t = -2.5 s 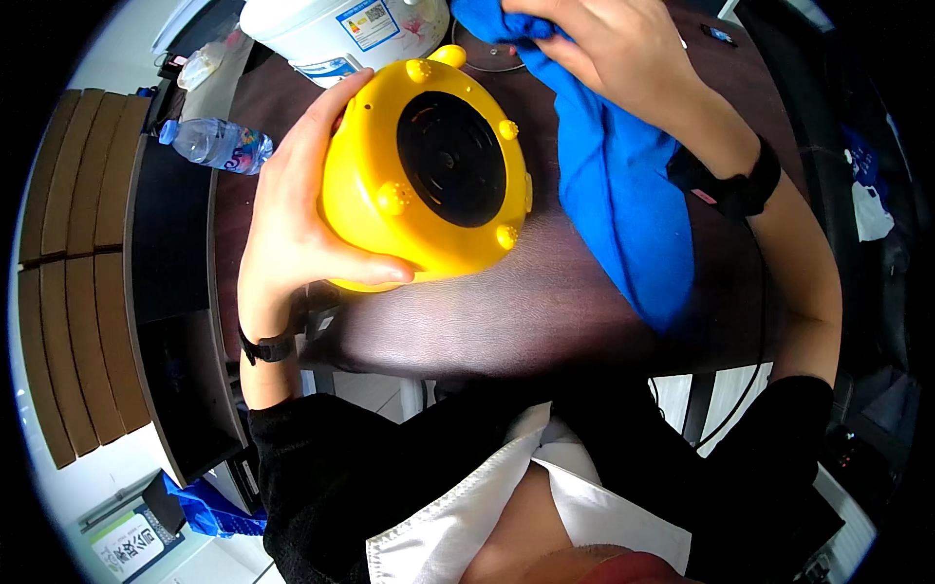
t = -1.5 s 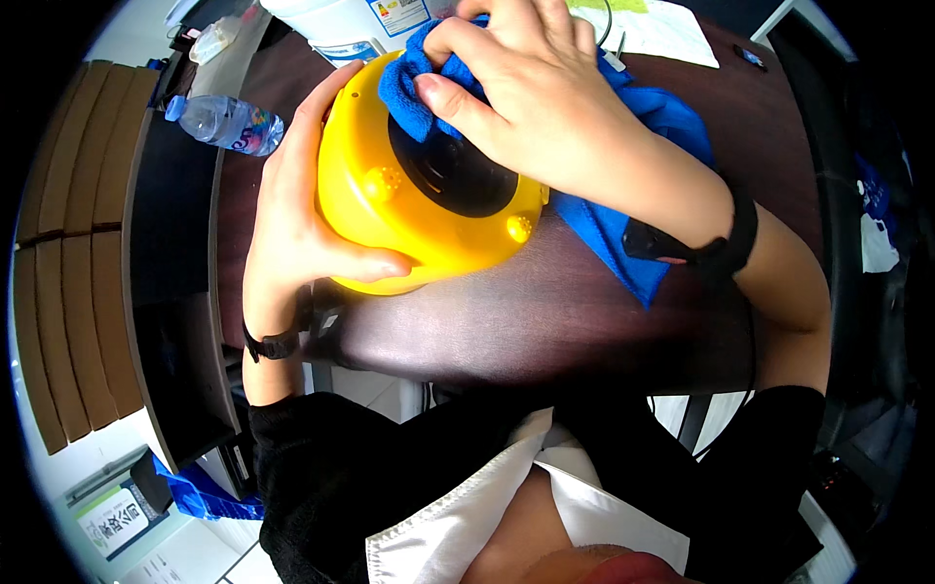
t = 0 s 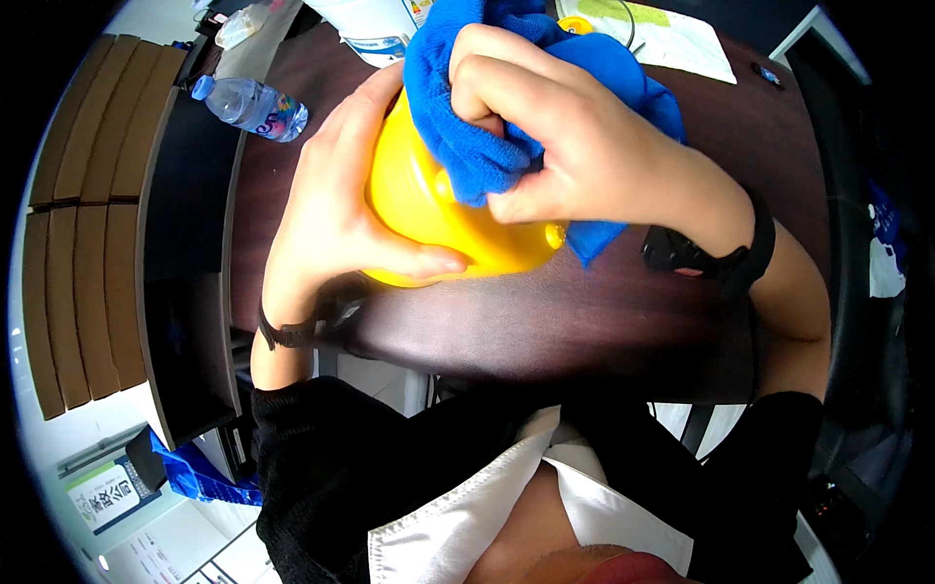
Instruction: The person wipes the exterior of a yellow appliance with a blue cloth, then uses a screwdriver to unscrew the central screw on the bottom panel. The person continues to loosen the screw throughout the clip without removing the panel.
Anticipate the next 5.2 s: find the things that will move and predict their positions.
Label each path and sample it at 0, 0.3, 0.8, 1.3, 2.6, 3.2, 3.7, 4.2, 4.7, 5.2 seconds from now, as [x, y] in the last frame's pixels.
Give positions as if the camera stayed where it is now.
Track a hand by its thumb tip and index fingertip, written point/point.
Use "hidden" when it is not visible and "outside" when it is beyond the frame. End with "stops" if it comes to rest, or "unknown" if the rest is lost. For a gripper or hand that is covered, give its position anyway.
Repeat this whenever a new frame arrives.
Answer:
yellow electric pot: [446, 201] [456, 170] [460, 211] [459, 168] [519, 174] [527, 167] [537, 161] [533, 154] [523, 154] [552, 154]
blue cloth: [548, 73] [570, 87] [617, 82] [598, 125] [746, 188] stops
gray-handled screwdriver: hidden [626, 99] [626, 99] [626, 99] [626, 99] [642, 102] [673, 71] [582, 51] [487, 53] [636, 103]
left hand: [457, 256]/[418, 72] [449, 253]/[412, 68] [469, 267]/[435, 86] [444, 264]/[408, 73] [454, 258]/[454, 124] [465, 253]/[514, 158] [475, 244]/[530, 151] [490, 254]/[492, 78] [480, 250]/[480, 68] [492, 232]/[494, 53]
right hand: [478, 184]/[463, 136] [560, 193]/[535, 159] [455, 169]/[440, 95] [597, 197]/[580, 169] [722, 111]/[742, 101] [629, 104]/[673, 131] [697, 86]/[692, 108] [734, 145]/[722, 104] [696, 100]/[696, 106] [652, 159]/[644, 149]

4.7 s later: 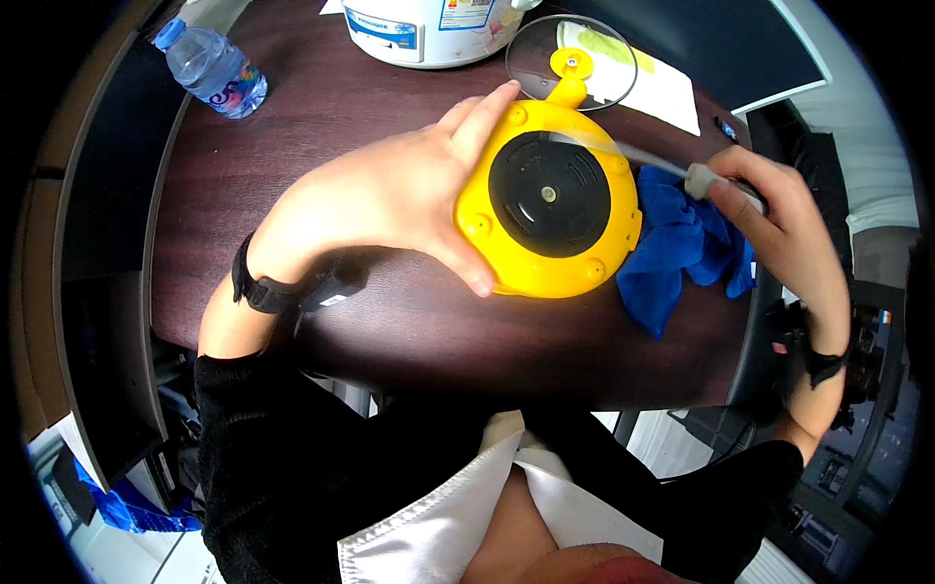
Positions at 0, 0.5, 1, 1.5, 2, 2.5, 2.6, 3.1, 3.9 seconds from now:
yellow electric pot: [546, 197] [565, 199] [526, 191] [558, 189] [580, 208] [582, 218] [586, 221] [596, 223] [587, 208]
gray-handled screwdriver: [692, 178] [690, 201] [628, 222] [687, 267] [695, 298] [686, 308] [686, 311] [687, 313] [669, 303]
left hand: [479, 285]/[519, 91] [507, 274]/[550, 87] [527, 255]/[530, 83] [535, 215]/[543, 72] [561, 228]/[592, 100] [562, 235]/[601, 110] [563, 235]/[609, 113] [566, 235]/[628, 131] [562, 212]/[621, 115]
right hand: [714, 191]/[707, 190] [644, 217]/[632, 201] [580, 233]/[576, 222] [647, 271]/[655, 259] [655, 299]/[667, 272] [648, 306]/[662, 282] [647, 307]/[661, 283] [650, 307]/[664, 285] [637, 293]/[644, 311]

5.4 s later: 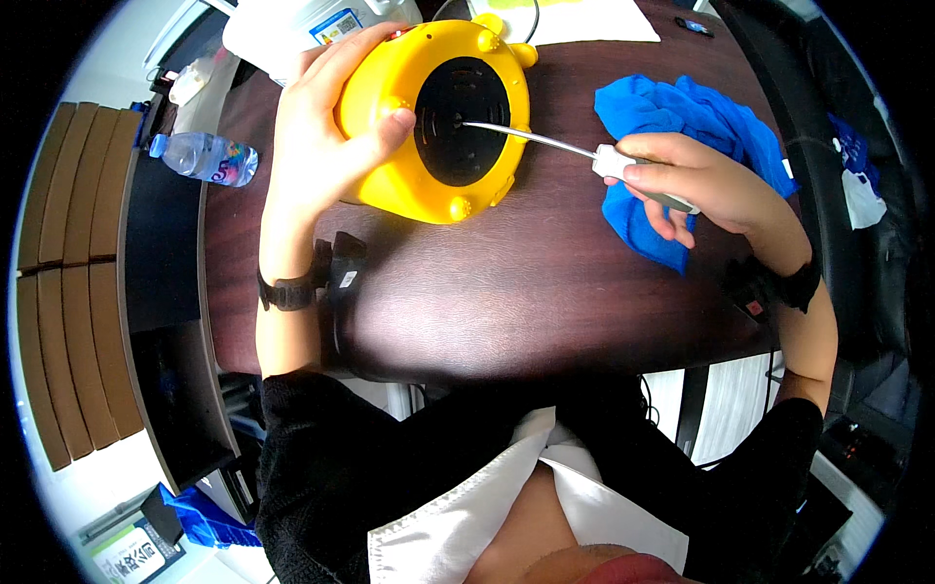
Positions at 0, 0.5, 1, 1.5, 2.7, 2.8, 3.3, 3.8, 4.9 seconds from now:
yellow electric pot: [435, 121] [452, 130] [441, 136] [382, 113] stops
gray-handled screwdriver: [596, 156] [607, 128] [588, 177] [534, 166] [516, 172] [516, 169] [518, 165] [534, 120] [527, 159]
left hand: [409, 124]/[401, 38] [444, 141]/[435, 46] [446, 173]/[431, 63] [346, 103]/[333, 41] [350, 94]/[335, 36] [352, 94]/[336, 36] [360, 95]/[322, 41] [353, 97]/[335, 37] [356, 99]/[340, 34]
right hand: [617, 168]/[621, 198] [618, 147]/[632, 131] [605, 188]/[612, 187] [558, 154]/[543, 201] [541, 158]/[524, 209] [541, 157]/[526, 206] [542, 147]/[530, 202] [546, 128]/[573, 125] [544, 137]/[548, 197]

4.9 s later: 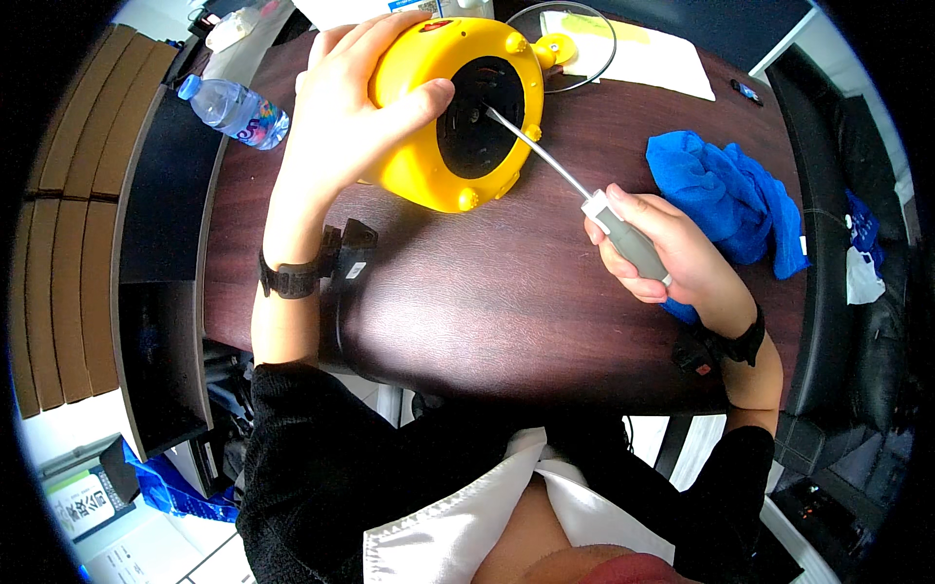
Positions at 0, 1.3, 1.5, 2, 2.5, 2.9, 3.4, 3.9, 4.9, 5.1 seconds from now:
yellow electric pot: [456, 115] [460, 118] [461, 117] [458, 119] [443, 126] [442, 122] [411, 134] [402, 125] stops
gray-handled screwdriver: [587, 199] [595, 199] [593, 197] [587, 201] [568, 191] [580, 198] [574, 193] [577, 190] [537, 195] [536, 192]
left hand: [432, 92]/[428, 17] [446, 97]/[432, 18] [470, 103]/[423, 17] [440, 95]/[436, 18] [452, 100]/[441, 42] [452, 125]/[429, 41] [415, 112]/[378, 43] [400, 160]/[347, 61] [388, 112]/[348, 40] [385, 112]/[342, 40]
right hand: [610, 182]/[598, 241] [615, 177]/[608, 243] [613, 178]/[607, 242] [608, 181]/[602, 245] [580, 187]/[592, 234] [586, 196]/[597, 233] [577, 202]/[564, 215] [579, 199]/[561, 211] [541, 204]/[518, 209] [540, 204]/[523, 206]

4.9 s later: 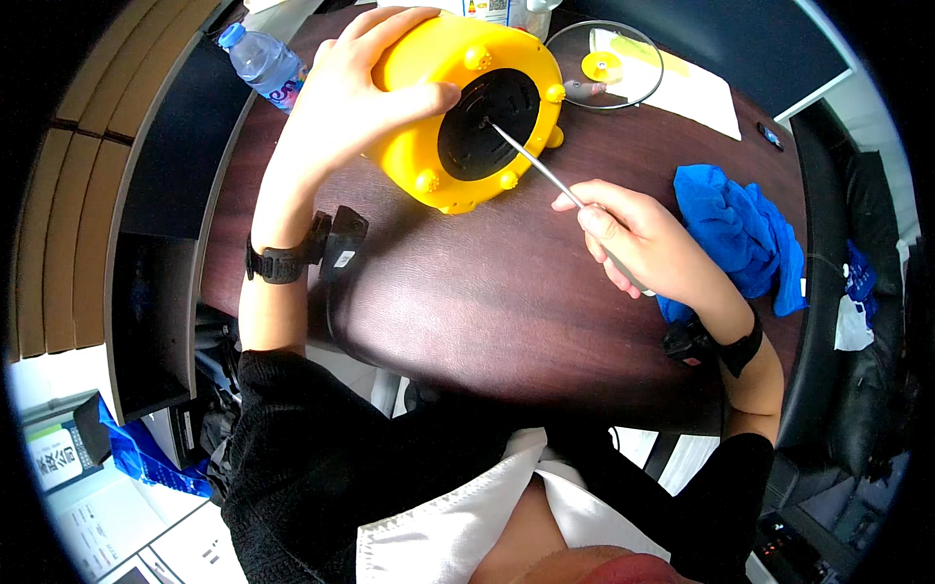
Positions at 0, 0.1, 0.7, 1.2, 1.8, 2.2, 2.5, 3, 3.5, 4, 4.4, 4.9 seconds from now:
gray-handled screwdriver: [579, 204] [579, 201] [588, 150] [584, 202] [579, 203] [586, 192] [586, 164] [579, 213] [571, 216] [588, 168] [592, 197] [588, 204]
left hand: [456, 96]/[418, 17] [453, 95]/[412, 15] [444, 83]/[429, 16] [446, 84]/[428, 17] [443, 82]/[430, 15] [445, 81]/[431, 16] [444, 81]/[428, 16] [449, 89]/[419, 18] [435, 85]/[417, 19] [452, 90]/[421, 20] stops
right hand: [582, 213]/[557, 214] [582, 213]/[562, 213] [612, 175]/[611, 151] [589, 206]/[557, 210] [582, 208]/[551, 210] [581, 208]/[562, 196] [591, 203]/[595, 170] [590, 201]/[550, 215] [588, 199]/[538, 213] [590, 199]/[587, 172] [601, 195]/[568, 207] [595, 187]/[556, 209]

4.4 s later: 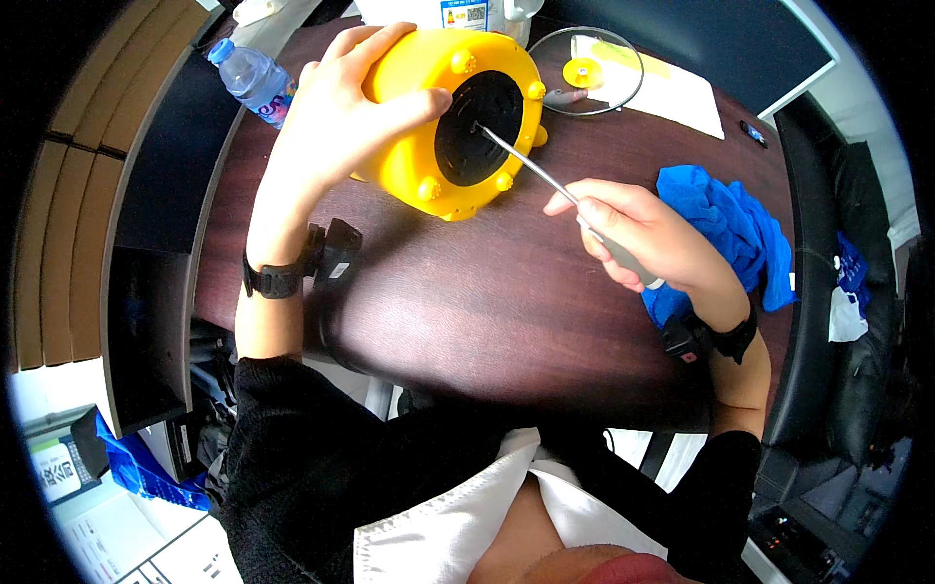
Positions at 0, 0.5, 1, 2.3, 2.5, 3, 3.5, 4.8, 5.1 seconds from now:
yellow electric pot: [450, 123] [451, 124] [451, 124] [457, 128] [459, 130] [460, 128] [409, 130] [417, 121] [431, 120]
gray-handled screwdriver: [574, 201] [571, 209] [562, 216] [561, 231] [561, 238] [560, 236] [535, 222] [539, 215] [549, 209]
left hand: [434, 104]/[405, 31] [436, 108]/[403, 32] [436, 106]/[405, 33] [438, 113]/[403, 38] [442, 115]/[406, 42] [466, 148]/[429, 47] [410, 174]/[328, 77] [393, 133]/[321, 61] [408, 148]/[331, 66]
right hand: [583, 199]/[552, 212] [576, 192]/[539, 215] [575, 202]/[530, 222] [579, 207]/[534, 240] [578, 214]/[533, 245] [580, 218]/[538, 247] [545, 196]/[501, 236] [538, 196]/[514, 241] [546, 198]/[531, 236]

